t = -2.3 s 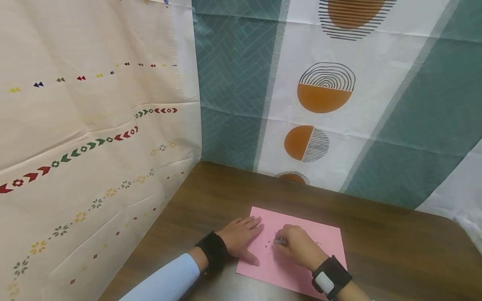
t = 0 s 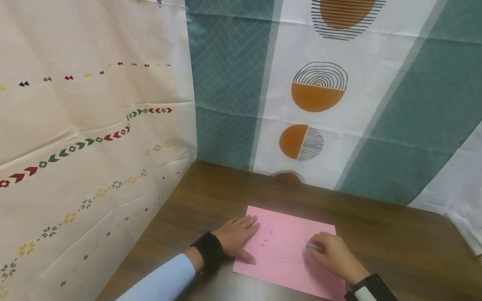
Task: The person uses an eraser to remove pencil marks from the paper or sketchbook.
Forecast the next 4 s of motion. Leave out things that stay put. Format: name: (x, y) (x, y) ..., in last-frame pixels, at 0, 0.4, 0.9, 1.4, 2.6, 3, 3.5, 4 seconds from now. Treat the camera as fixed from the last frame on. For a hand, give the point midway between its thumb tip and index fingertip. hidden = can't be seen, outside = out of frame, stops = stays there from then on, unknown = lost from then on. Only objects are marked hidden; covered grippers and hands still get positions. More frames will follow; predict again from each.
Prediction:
small grey-white eraser: (313, 247) (296, 241) (275, 245) (268, 252) (316, 258) (316, 258) (286, 247) (275, 249)
right hand: (306, 250) (288, 245) (269, 249) (264, 255) (316, 262) (314, 261) (283, 253) (274, 253)

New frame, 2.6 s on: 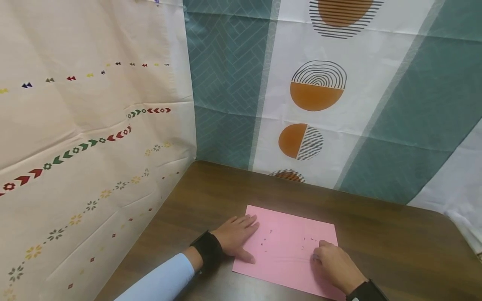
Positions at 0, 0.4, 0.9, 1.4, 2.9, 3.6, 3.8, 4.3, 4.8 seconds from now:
small grey-white eraser: (315, 258) (314, 257) (285, 246) (274, 248) (306, 250) (324, 254) (317, 250) (291, 247) (276, 246)
right hand: (315, 261) (313, 260) (282, 252) (273, 252) (307, 254) (321, 257) (314, 255) (289, 252) (272, 248)

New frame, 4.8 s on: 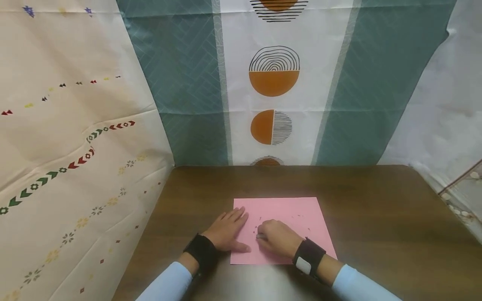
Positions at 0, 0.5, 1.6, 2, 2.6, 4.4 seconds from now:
small grey-white eraser: (261, 237) (262, 236) (301, 231) (281, 230) (282, 232) hidden
right hand: (257, 239) (261, 238) (297, 233) (279, 235) (282, 234) unknown

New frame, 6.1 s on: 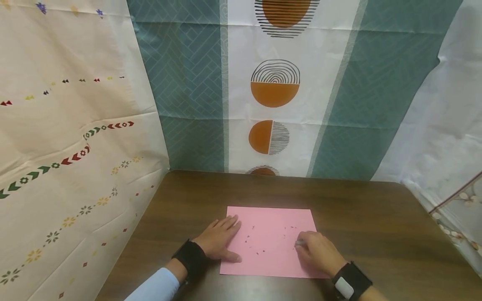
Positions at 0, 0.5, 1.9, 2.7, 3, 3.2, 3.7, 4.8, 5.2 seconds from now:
small grey-white eraser: (300, 243) (269, 243) (258, 246) (301, 243) (297, 243) (288, 243) (265, 248) (299, 245) (299, 245)
right hand: (295, 248) (264, 247) (258, 251) (299, 248) (292, 247) (284, 246) (261, 251) (294, 249) (296, 249)

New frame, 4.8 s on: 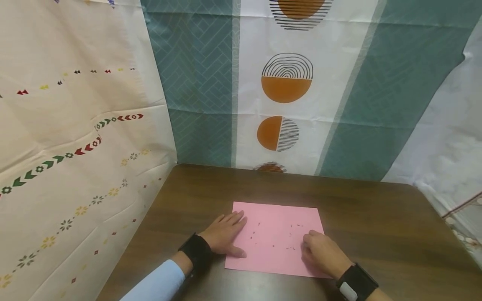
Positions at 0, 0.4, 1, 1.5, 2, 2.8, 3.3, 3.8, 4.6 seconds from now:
small grey-white eraser: (305, 245) (306, 245) (278, 239) (257, 239) (254, 239) (285, 239) (308, 241) (301, 235) (279, 228)
right hand: (301, 249) (303, 249) (275, 243) (254, 242) (254, 243) (284, 244) (305, 245) (295, 239) (275, 230)

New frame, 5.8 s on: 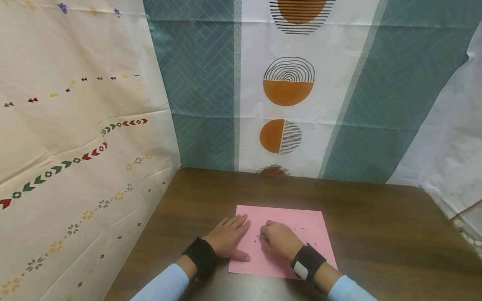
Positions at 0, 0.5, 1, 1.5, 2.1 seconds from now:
small grey-white eraser: (263, 237) (282, 234) (307, 235) (317, 232) hidden
right hand: (260, 239) (281, 237) (304, 239) (312, 234) unknown

